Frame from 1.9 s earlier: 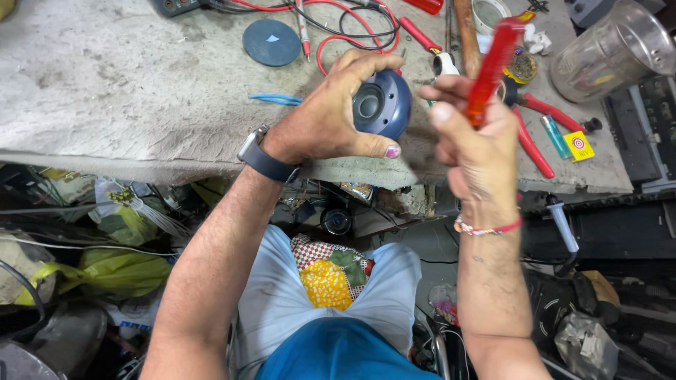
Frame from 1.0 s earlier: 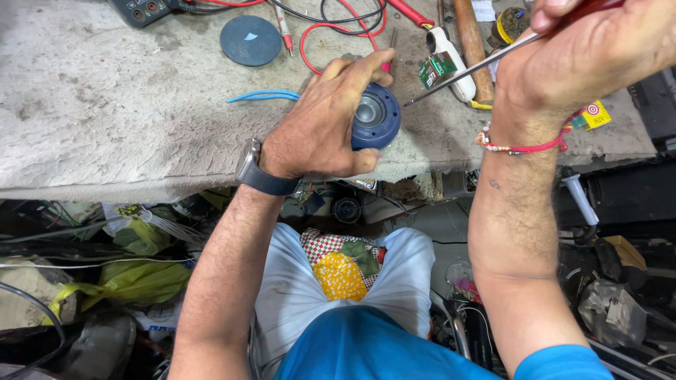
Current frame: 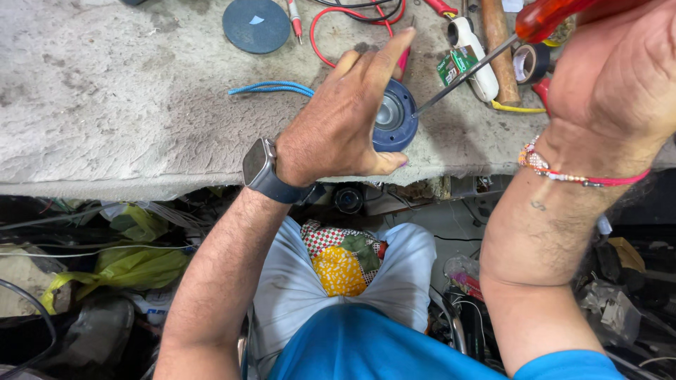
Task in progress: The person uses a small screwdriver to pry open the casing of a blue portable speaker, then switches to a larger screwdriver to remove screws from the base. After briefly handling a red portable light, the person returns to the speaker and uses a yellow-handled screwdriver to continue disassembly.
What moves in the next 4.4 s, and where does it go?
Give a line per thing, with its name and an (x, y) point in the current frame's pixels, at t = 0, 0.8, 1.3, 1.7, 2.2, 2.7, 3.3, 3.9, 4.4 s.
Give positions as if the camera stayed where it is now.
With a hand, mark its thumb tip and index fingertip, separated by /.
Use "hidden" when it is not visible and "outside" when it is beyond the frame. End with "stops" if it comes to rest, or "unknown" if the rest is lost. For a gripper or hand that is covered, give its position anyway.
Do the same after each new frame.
round blue portable speaker: (388, 115) (397, 114) (394, 117) (391, 118) (391, 121) (397, 130) (392, 128) stops
large red-handled screwdriver: (520, 35) (562, 33) (551, 50) (517, 37) (527, 36) (544, 49) (541, 42) (519, 35) (537, 45)
left hand: (400, 164)/(400, 26) (398, 181)/(380, 7) (392, 172)/(386, 19) (400, 164)/(389, 51) (394, 158)/(379, 77) (391, 164)/(379, 91) (391, 162)/(375, 87) (387, 162)/(372, 90) (384, 163)/(372, 89)
right hand: outside/(560, 40) (658, 39)/(541, 56) outside/(550, 45) outside/(561, 32) outside/(548, 29) outside/(551, 31) outside/(531, 14) outside/(540, 12) outside

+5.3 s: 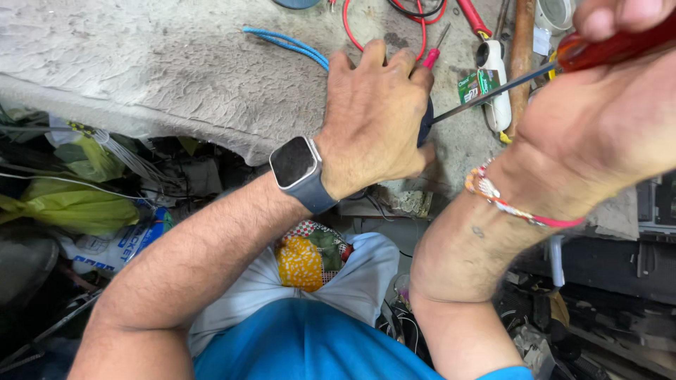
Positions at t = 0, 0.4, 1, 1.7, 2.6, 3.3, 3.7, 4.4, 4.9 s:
round blue portable speaker: (425, 120) (428, 119) (431, 120) (431, 122) (450, 139) (435, 122) (437, 134) (427, 130) (426, 139)
large red-handled screwdriver: (560, 63) (559, 60) (626, 8) hidden (629, 203) (634, 105) hidden hidden (630, 135)
small pink screwdriver: (433, 56) (433, 56) (433, 56) (433, 56) (433, 56) (433, 56) (433, 56) (564, 82) (475, 211)
left hand: (417, 152)/(412, 89) (416, 143)/(414, 86) (415, 151)/(421, 93) (431, 148)/(460, 75) (439, 151)/(486, 94) (442, 162)/(459, 60) (425, 167)/(464, 87) (421, 157)/(449, 81) (418, 164)/(453, 98)
right hand: outside/(602, 95) outside/(597, 62) outside/(631, 37) outside outside/(642, 207) (620, 122)/(651, 92) (542, 85)/(543, 72) (575, 93)/(601, 89) (485, 222)/(521, 225)

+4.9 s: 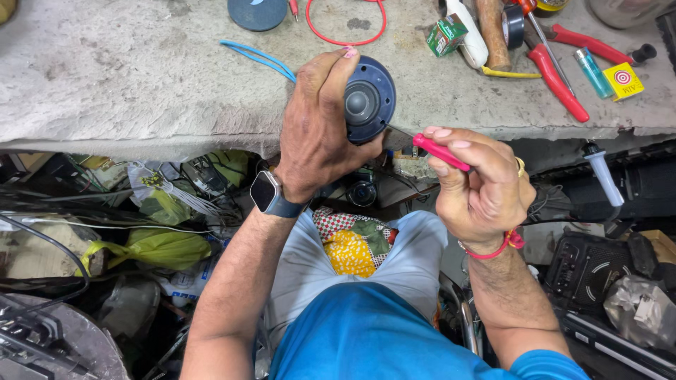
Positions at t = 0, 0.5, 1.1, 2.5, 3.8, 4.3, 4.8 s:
small pink screwdriver: (431, 147) (409, 141) (406, 128) (411, 127) (428, 102) (420, 86) (511, 62)
left hand: (377, 127)/(351, 56) (382, 127)/(354, 55) (383, 126)/(349, 50) (382, 131)/(348, 47) (385, 130)/(342, 39) (386, 136)/(334, 25) (362, 134)/(341, 0)
right hand: (431, 150)/(459, 140) (410, 144)/(428, 140) (413, 133)/(419, 115) (406, 137)/(417, 103) (414, 99)/(420, 61) (415, 89)/(423, 50) (535, 56)/(578, 17)

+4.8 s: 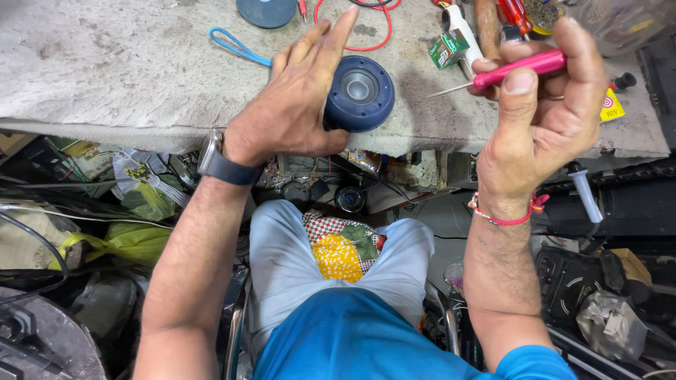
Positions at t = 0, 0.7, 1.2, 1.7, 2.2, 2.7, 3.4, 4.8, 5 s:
round blue portable speaker: (358, 93) (369, 107) (371, 110) (368, 110) (363, 112) (342, 107) stops
small pink screwdriver: (499, 76) (472, 140) (451, 144) (426, 119) (422, 114) (403, 68) (397, 65) (391, 67) (388, 68)
left hand: (356, 137)/(341, 7) (370, 150)/(348, 42) (371, 150)/(361, 63) (374, 144)/(362, 61) (374, 154)/(353, 64) (355, 154)/(324, 62) (353, 152)/(320, 63) stops
right hand: (521, 69)/(560, 36) (475, 148)/(529, 139) (443, 158)/(489, 153) (417, 119)/(448, 113) (421, 114)/(447, 104) (415, 62)/(419, 32) (384, 73)/(398, 38) (380, 64)/(392, 32) (379, 66)/(392, 37)

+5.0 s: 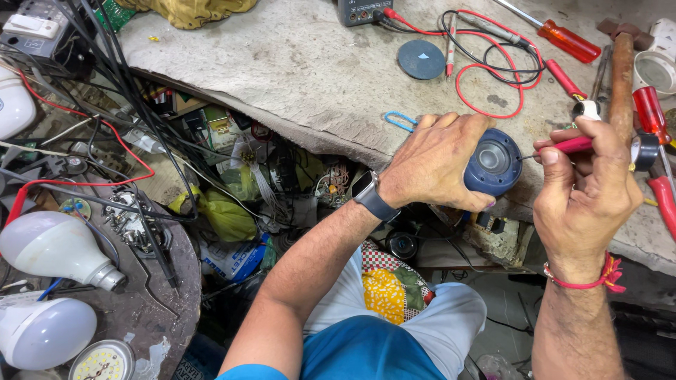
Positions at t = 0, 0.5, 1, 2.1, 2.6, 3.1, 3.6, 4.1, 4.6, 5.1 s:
small pink screwdriver: (562, 149) (564, 148) (562, 152) (557, 143) (570, 134) (570, 148) (596, 185) (572, 238) (557, 239) (547, 243)
left hand: (487, 204)/(488, 123) (484, 207)/(489, 125) (484, 208)/(498, 130) (482, 204)/(499, 124) (480, 206)/(500, 125) (479, 208)/(503, 128) (474, 208)/(515, 133) (469, 207)/(519, 139) (476, 209)/(530, 139) (459, 205)/(526, 140)
right hand: (552, 144)/(581, 126) (553, 146)/(585, 127) (554, 151)/(578, 126) (568, 130)/(588, 133) (561, 140)/(585, 123) (556, 146)/(586, 127) (585, 184)/(643, 174) (558, 250)/(618, 264) (539, 255)/(593, 267) (539, 260)/(584, 267)

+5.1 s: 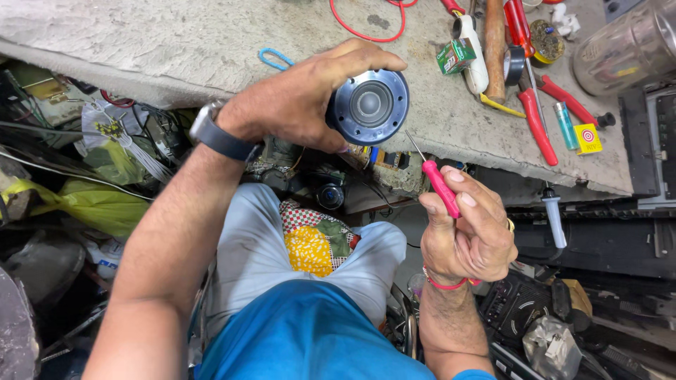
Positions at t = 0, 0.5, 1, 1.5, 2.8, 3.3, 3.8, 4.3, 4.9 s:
round blue portable speaker: (369, 106) (377, 66) (383, 78) (378, 78) (379, 81) (379, 81) (383, 79) (383, 79) (388, 84)
small pink screwdriver: (435, 177) (432, 194) (416, 185) (393, 163) (395, 126) (396, 122) (392, 122) (404, 121) (416, 126)
left hand: (348, 149)/(405, 59) (353, 90)/(422, 29) (424, 48)/(423, 47) (418, 48)/(419, 47) (411, 49)/(416, 46) (415, 48)/(417, 46) (414, 45)/(417, 43) (415, 48)/(418, 45) (420, 50)/(424, 44)
right hand: (430, 196)/(469, 197) (425, 207)/(463, 207) (409, 203)/(439, 206) (384, 179)/(410, 179) (393, 128)/(410, 118) (391, 131)/(418, 121) (382, 138)/(406, 121) (404, 135)/(424, 115) (418, 144)/(446, 125)

